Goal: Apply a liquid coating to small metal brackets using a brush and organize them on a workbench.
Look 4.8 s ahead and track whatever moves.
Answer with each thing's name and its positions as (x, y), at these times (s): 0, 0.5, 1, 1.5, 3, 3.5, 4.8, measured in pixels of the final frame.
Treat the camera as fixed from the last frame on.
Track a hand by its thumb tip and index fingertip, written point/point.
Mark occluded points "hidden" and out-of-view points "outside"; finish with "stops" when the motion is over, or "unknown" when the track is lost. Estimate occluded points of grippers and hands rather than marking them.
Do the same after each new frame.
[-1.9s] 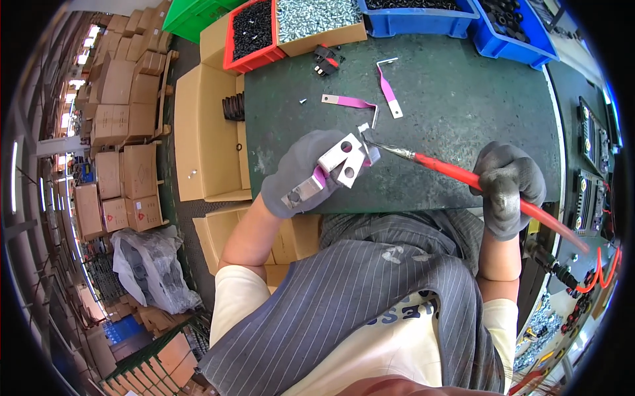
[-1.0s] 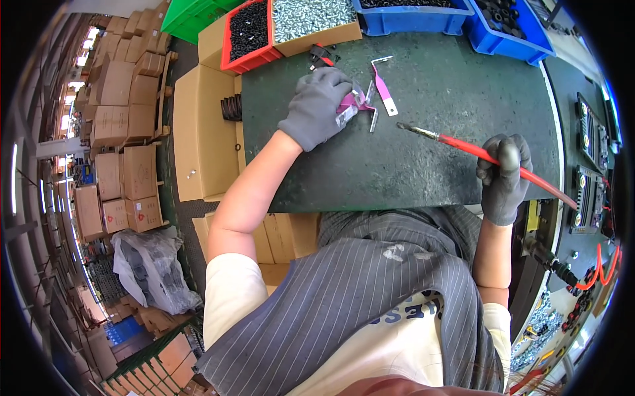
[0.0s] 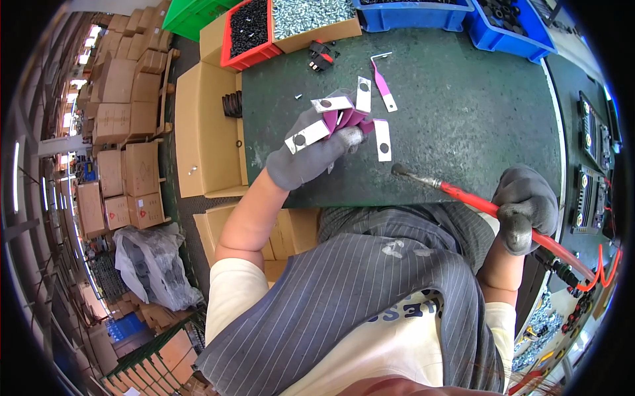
red-handled paintbrush: (488, 208) (490, 196) (507, 158) (497, 161) (514, 165) (508, 163) (535, 123)
bunch of pink-sleeved metal brackets: (335, 121) (350, 113) (376, 74) (366, 142) (373, 94) outside hidden
pink-sleeved metal bracket: (377, 131) (391, 121) hidden hidden hidden hidden hidden
left hand: (362, 136)/(365, 121) (371, 126)/(375, 109) (388, 87)/(364, 67) (376, 162)/(375, 124) (386, 111)/(387, 82) outside (323, 228)/(320, 235)
right hand: (504, 222)/(508, 215) (516, 202)/(515, 204) (531, 151)/(519, 158) (526, 167)/(514, 159) (529, 165)/(520, 160) (517, 164)/(512, 158) (555, 138)/(547, 144)

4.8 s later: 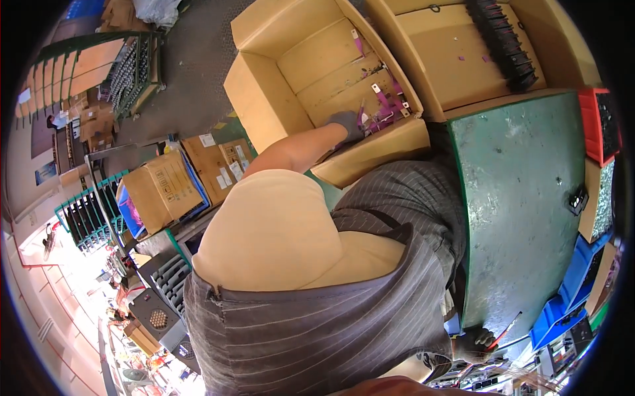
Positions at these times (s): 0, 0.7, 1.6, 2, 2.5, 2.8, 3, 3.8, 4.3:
red-handled paintbrush: (502, 335) (497, 339) (491, 340) (489, 339) (487, 339) (488, 333) (487, 334) (503, 320) (503, 320)
bunch of pink-sleeved metal brackets: (371, 121) (382, 103) (378, 99) (366, 97) (374, 53) (539, 177) (541, 232) hidden hidden
pink-sleeved metal bracket: hidden hidden hidden hidden hidden hidden (517, 215) (519, 207) (550, 201)
left hand: (369, 133)/(355, 127) (398, 101)/(370, 89) (396, 106)/(375, 89) (374, 104)/(365, 98) (385, 64)/(389, 64) (543, 197)/(534, 189) (550, 233)/(542, 232) (528, 194)/(548, 197) (542, 197)/(551, 203)
right hand: (493, 351)/(490, 345) (492, 352)/(490, 346) (490, 351)/(498, 342) (488, 350)/(495, 341) (486, 350)/(494, 340) (483, 345)/(493, 336) (482, 347)/(490, 339) (498, 335)/(508, 322) (498, 335)/(508, 322)

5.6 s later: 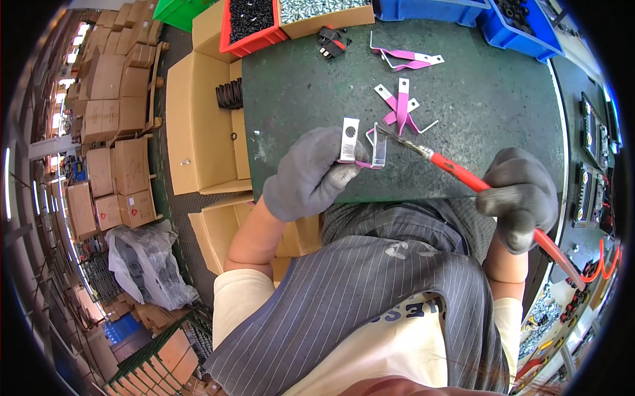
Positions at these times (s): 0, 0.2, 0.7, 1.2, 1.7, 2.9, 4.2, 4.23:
red-handled paintbrush: (482, 188) (493, 193) (460, 201) (507, 182) (524, 162) (522, 176) (524, 168) (523, 169)
bunch of pink-sleeved metal brackets: (361, 153) (372, 158) (375, 160) (358, 137) (386, 122) (379, 147) (378, 119) (375, 120)
pink-sleeved metal bracket: (348, 147) (359, 150) (362, 157) hidden hidden hidden hidden hidden
pink-sleeved metal bracket: (402, 109) (402, 109) (402, 109) (402, 109) (402, 109) (403, 147) (411, 123) (408, 125)
left hand: (359, 172)/(360, 156) (365, 176)/(366, 156) (365, 180)/(362, 156) (363, 156)/(360, 133) (384, 126)/(403, 130) (386, 159)/(391, 150) (397, 138)/(403, 112) (396, 139)/(402, 113)
right hand: (519, 242)/(496, 201) (530, 247)/(502, 209) (470, 251)/(467, 214) (546, 221)/(516, 200) (554, 167)/(529, 151) (537, 192)/(532, 175) (540, 194)/(538, 183) (538, 195)/(537, 186)

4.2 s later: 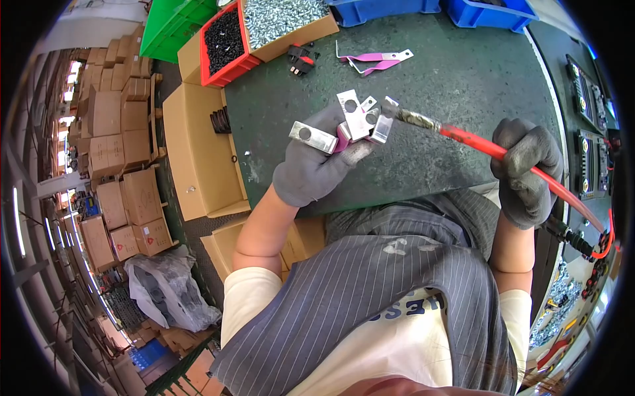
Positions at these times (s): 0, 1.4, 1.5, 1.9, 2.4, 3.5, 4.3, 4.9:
red-handled paintbrush: (501, 153) (490, 155) (487, 161) (493, 186) (495, 179) (503, 137) (512, 161) (508, 173)
bunch of pink-sleeved metal brackets: (344, 131) (343, 122) (343, 126) (344, 143) (353, 136) (313, 74) (353, 124) (353, 140)
pink-sleeved metal bracket: hidden (363, 135) (366, 140) (376, 156) (384, 146) hidden hidden hidden
pink-sleeved metal bracket: (370, 57) (370, 57) (370, 57) (370, 57) (370, 57) (370, 57) (390, 132) (391, 152)
left hand: (367, 146)/(370, 119) (357, 135)/(359, 116) (361, 139)/(363, 118) (366, 146)/(363, 125) (373, 136)/(365, 119) (341, 88)/(336, 74) (373, 134)/(374, 116) (370, 152)/(370, 134)
right hand: (521, 179)/(521, 168) (525, 166)/(512, 157) (524, 176)/(513, 167) (527, 199)/(518, 191) (521, 193)/(511, 180) (515, 137)/(505, 127) (542, 168)/(532, 154) (534, 180)/(526, 177)

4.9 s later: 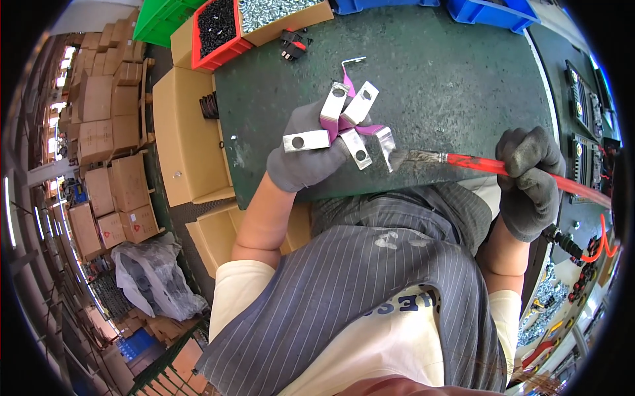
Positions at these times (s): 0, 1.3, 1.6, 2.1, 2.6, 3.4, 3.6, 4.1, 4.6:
red-handled paintbrush: (501, 167) (483, 123) (482, 137) (492, 170) (490, 176) (516, 137) (509, 123) (501, 130) (522, 111)
bunch of pink-sleeved metal brackets: (342, 126) (345, 85) (336, 114) (328, 139) (341, 147) (340, 119) (307, 39) outside hidden
left hand: (359, 138)/(360, 120) (351, 93)/(336, 85) (355, 116)/(359, 103) (348, 143)/(353, 125) (359, 153)/(359, 129) (355, 120)/(357, 104) (332, 42)/(333, 35) outside (179, 138)/(170, 135)
right hand: (529, 177)/(520, 173) (515, 133)/(500, 117) (523, 149)/(507, 136) (525, 184)/(515, 176) (530, 189)/(525, 182) (539, 142)/(529, 140) (525, 124)/(517, 121) (513, 128)/(505, 125) (538, 116)/(525, 107)

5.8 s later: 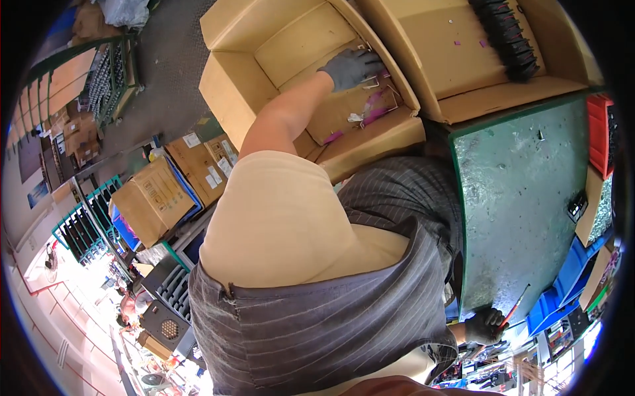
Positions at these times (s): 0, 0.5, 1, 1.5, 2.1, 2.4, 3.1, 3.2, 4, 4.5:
red-handled paintbrush: (504, 323) (504, 321) (506, 319) (506, 314) stops
bunch of pink-sleeved metal brackets: (371, 61) (345, 70) (338, 126) (339, 126) (328, 125) (303, 113) (309, 117) (306, 116) (360, 75) (371, 84)
left hand: (368, 75)/(386, 67) (347, 84)/(348, 75) (342, 133)/(333, 126) (340, 132)/(332, 119) (326, 133)/(329, 124) (321, 119)/(315, 121) (322, 122)/(321, 123) (324, 124)/(323, 124) (366, 87)/(360, 85) (374, 93)/(365, 89)

